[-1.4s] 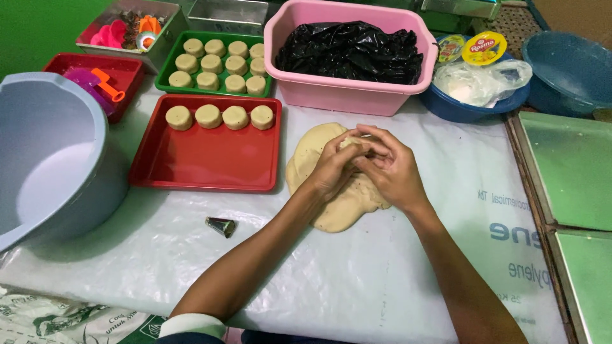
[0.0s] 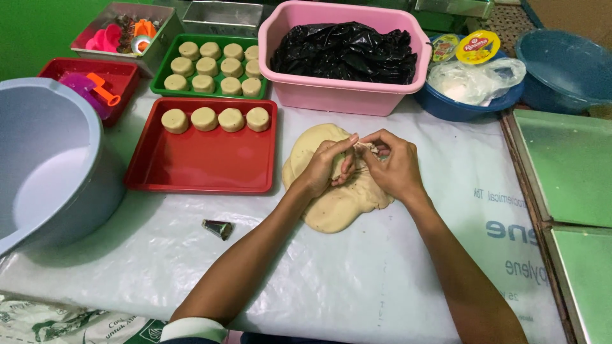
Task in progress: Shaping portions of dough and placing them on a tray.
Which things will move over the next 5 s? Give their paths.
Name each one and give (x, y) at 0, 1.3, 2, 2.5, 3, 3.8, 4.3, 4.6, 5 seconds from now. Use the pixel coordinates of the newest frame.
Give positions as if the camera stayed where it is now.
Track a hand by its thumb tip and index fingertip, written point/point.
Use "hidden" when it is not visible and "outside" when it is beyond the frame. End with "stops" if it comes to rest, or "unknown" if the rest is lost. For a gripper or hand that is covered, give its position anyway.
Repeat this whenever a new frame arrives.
left hand: (353, 135)/(345, 172) (359, 135)/(361, 154) (363, 151)/(367, 159) (363, 135)/(353, 177) (373, 152)/(355, 171) (375, 153)/(373, 154) (367, 138)/(358, 174) (367, 143)/(361, 176) (374, 148)/(369, 177)
right hand: (360, 151)/(362, 144) (377, 137)/(383, 123) (361, 152)/(362, 126) (365, 147)/(363, 135) (371, 141)/(368, 133) (389, 134)/(383, 130) (389, 135)/(381, 130) (372, 142)/(367, 136) (383, 134)/(371, 135)

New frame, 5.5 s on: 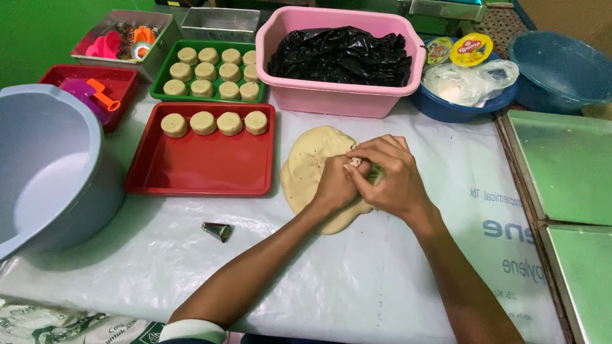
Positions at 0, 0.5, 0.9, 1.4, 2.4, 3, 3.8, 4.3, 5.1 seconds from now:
small portion of beige dough: (354, 163) (354, 167) (358, 162) (355, 165) (350, 162) (352, 154) (411, 164) (384, 164) (346, 164)
left hand: (368, 167)/(359, 183) (364, 165)/(357, 179) (363, 167)/(357, 181) (368, 160)/(359, 180) (359, 147)/(363, 170) (341, 136)/(366, 139) (324, 135)/(357, 127) (344, 143)/(363, 133) (357, 143)/(366, 139)
right hand: (349, 166)/(349, 155) (360, 158)/(353, 155) (357, 166)/(352, 154) (361, 156)/(355, 150) (365, 159)/(361, 160) (357, 158)/(358, 127) (403, 126)/(390, 171) (394, 137)/(376, 182) (345, 159)/(354, 121)

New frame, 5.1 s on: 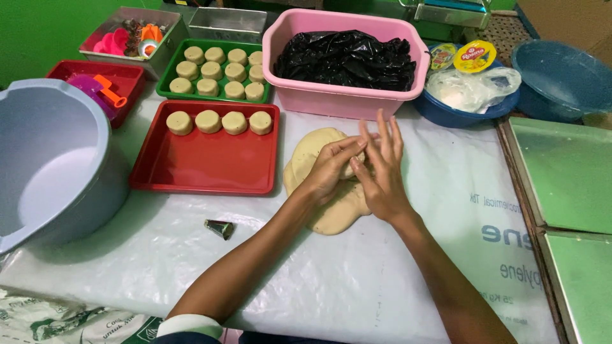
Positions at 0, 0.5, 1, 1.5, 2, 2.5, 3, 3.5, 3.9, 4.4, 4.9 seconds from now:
small portion of beige dough: (352, 164) (341, 165) (343, 162) (356, 168) (396, 164) (368, 153) (343, 159) (338, 155) (342, 155) (354, 167) (358, 165)
left hand: (363, 143)/(372, 139) (353, 142)/(358, 157) (341, 127)/(356, 166) (331, 125)/(360, 141) (332, 128)/(361, 131) (337, 128)/(359, 131) (366, 153)/(373, 151) (364, 137)/(352, 168) (365, 140)/(355, 174) (361, 142)/(370, 156) (360, 145)/(371, 153)
right hand: (352, 158)/(361, 121) (369, 150)/(363, 130) (368, 152)/(358, 139) (339, 167)/(345, 138) (379, 134)/(379, 162) (359, 156)/(360, 142) (346, 163)/(362, 120) (358, 162)/(362, 133) (367, 155)/(363, 134) (367, 153)/(365, 133) (346, 168)/(351, 139)

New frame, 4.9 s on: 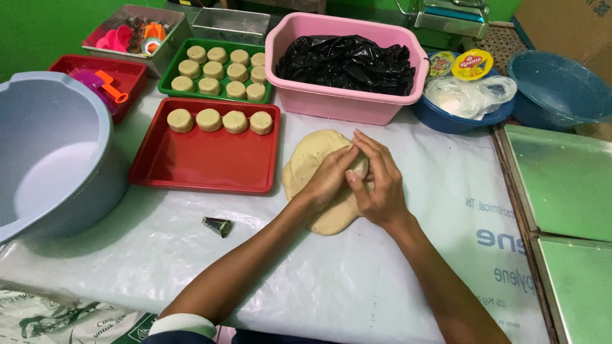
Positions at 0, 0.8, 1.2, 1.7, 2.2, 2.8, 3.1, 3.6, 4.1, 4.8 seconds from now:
small portion of beige dough: (359, 167) (395, 174) (351, 168) (344, 165) (339, 163) (340, 163) (343, 163) (343, 163) (342, 165) (382, 174)
left hand: (361, 148)/(371, 156) (354, 139)/(376, 149) (333, 132)/(364, 142) (367, 157)/(375, 151) (361, 144)/(350, 175) (364, 150)/(354, 179) (368, 154)/(357, 179) (369, 155)/(357, 178) (339, 130)/(351, 162) (343, 140)/(368, 149)
right hand: (347, 169)/(353, 142) (378, 146)/(380, 182) (348, 171)/(341, 154) (351, 169)/(365, 127) (359, 169)/(362, 139) (364, 161)/(364, 137) (363, 162)/(361, 139) (364, 163)/(359, 140) (361, 165)/(360, 139) (365, 153)/(363, 168)

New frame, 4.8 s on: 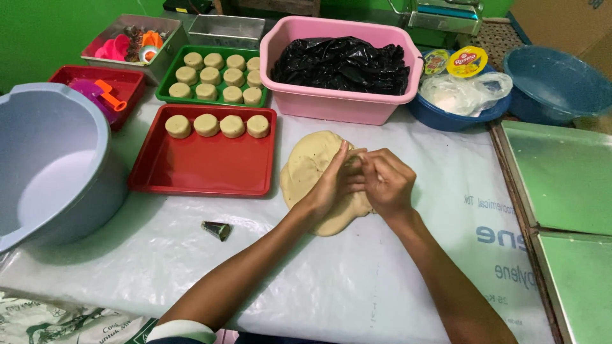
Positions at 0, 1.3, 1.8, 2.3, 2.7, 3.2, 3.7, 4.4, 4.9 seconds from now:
small portion of beige dough: (381, 175) (339, 167) (337, 171) (334, 173) (336, 172) (344, 164) (349, 164) (364, 166) (360, 171)
left hand: (341, 141)/(367, 150) (355, 159)/(359, 159) (361, 160)/(358, 169) (344, 148)/(337, 184) (337, 139)/(344, 174) (344, 147)/(351, 146) (351, 156)/(344, 130) (362, 166)/(349, 139) (357, 170)/(355, 133)
right hand: (363, 154)/(361, 169) (339, 178)/(354, 131) (345, 176)/(352, 140) (350, 170)/(354, 141) (345, 170)/(346, 143) (330, 170)/(337, 143) (331, 182)/(348, 127) (346, 159)/(356, 158) (340, 180)/(342, 144)

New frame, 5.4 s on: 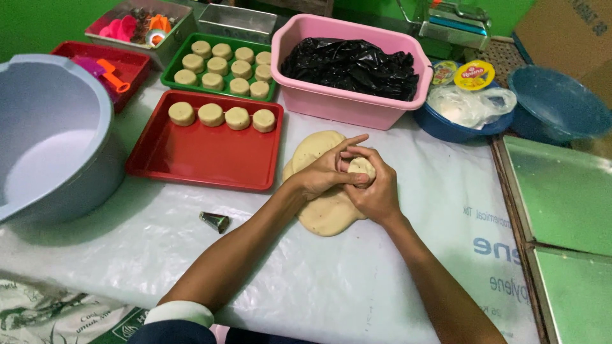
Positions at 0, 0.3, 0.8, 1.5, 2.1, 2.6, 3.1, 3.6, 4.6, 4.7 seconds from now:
left hand: (363, 180)/(364, 136) (365, 165)/(369, 141) (366, 170)/(366, 137) (368, 177)/(364, 135) (364, 165)/(365, 134) (362, 161)/(362, 137) (371, 178)/(371, 138) (370, 173)/(372, 141) (365, 167)/(365, 138) (368, 174)/(367, 138)

